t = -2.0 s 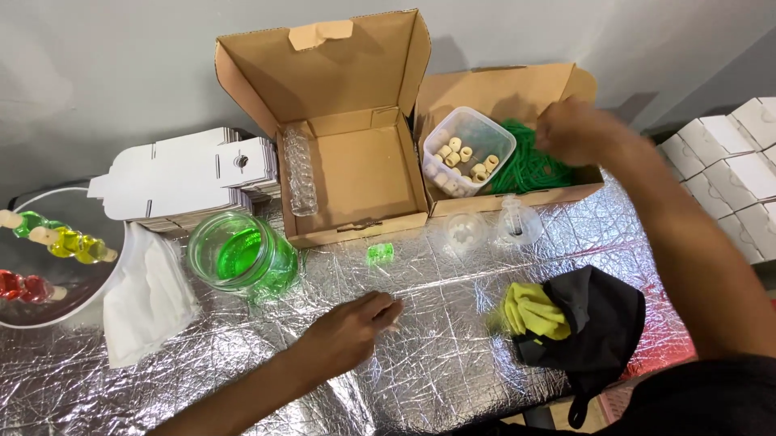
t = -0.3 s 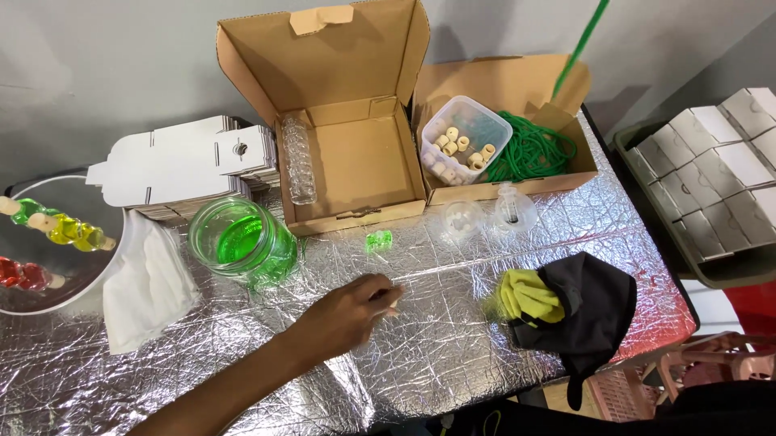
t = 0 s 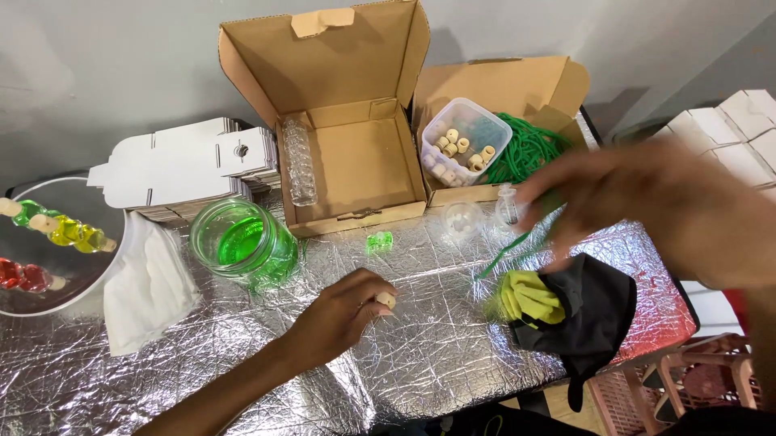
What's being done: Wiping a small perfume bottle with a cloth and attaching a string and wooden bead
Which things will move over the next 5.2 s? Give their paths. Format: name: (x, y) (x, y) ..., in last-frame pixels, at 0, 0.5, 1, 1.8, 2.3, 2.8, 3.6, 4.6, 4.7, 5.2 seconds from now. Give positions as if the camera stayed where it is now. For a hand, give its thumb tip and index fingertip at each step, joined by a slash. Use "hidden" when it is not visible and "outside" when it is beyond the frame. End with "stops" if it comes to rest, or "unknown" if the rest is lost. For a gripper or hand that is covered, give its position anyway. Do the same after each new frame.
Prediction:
green string: (515, 246) (430, 287) (459, 276) (477, 323) (474, 323) (471, 324) (457, 322) stops
left hand: (384, 308)/(394, 295) (401, 302)/(406, 297) (398, 305)/(405, 294) (400, 307)/(409, 305) (396, 307)/(403, 294) (396, 304)/(404, 292) (381, 288)/(398, 277) (386, 285)/(405, 288) (387, 286)/(405, 290) (392, 290)/(407, 289)
right hand: (582, 193)/(527, 209) (430, 267)/(450, 282) (477, 265)/(476, 270) (406, 287)/(411, 293) (404, 274)/(403, 280) (405, 275)/(394, 272) (407, 277)/(399, 278) (409, 282)/(394, 279) (410, 283)/(397, 283) (417, 284)/(398, 284)

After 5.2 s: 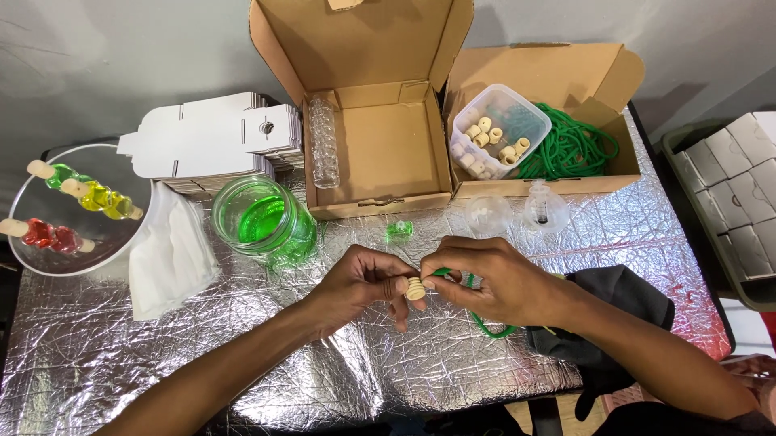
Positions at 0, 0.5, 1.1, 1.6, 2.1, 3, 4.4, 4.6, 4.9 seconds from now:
wooden bead cap: (415, 288) (418, 279) (414, 271) (417, 269) (419, 266) (423, 276) (425, 272) (422, 270) (414, 286)
green string: (483, 326) (480, 324) (478, 326) (482, 336) (477, 328) (437, 262) (426, 291) (419, 325) (426, 281)
left hand: (412, 284)/(428, 285) (408, 279)/(423, 273) (405, 267)/(420, 267) (416, 268)/(418, 259) (414, 259)/(418, 264) (428, 269)/(423, 284) (423, 282)/(416, 246) (420, 278)/(430, 256) (417, 291)/(440, 277)
right hand: (439, 281)/(419, 279) (446, 263)/(415, 258) (429, 260)/(412, 260) (434, 279)/(413, 264) (440, 273)/(432, 261) (432, 282)/(431, 272) (445, 350)/(439, 368) unknown

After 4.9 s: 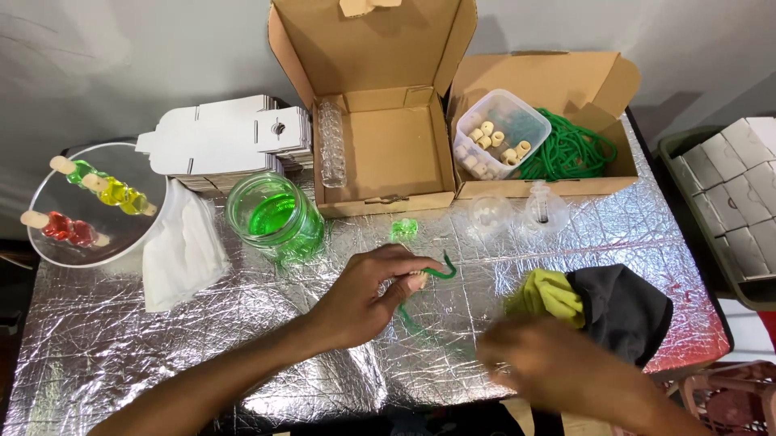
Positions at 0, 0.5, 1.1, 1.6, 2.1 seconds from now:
wooden bead cap: (420, 279) (422, 293) (436, 298) (408, 289) (423, 279)
green string: (430, 274) (445, 306) (455, 293) (454, 313) (448, 295)
left hand: (422, 283)/(444, 270) (429, 294)/(437, 293) (421, 307)/(460, 284) (386, 246)/(405, 260) (429, 292)/(451, 271)
right hand: (484, 383)/(492, 366) (502, 289)/(481, 273) (469, 344)/(455, 252) (457, 297)/(453, 330) (452, 276)/(444, 306)

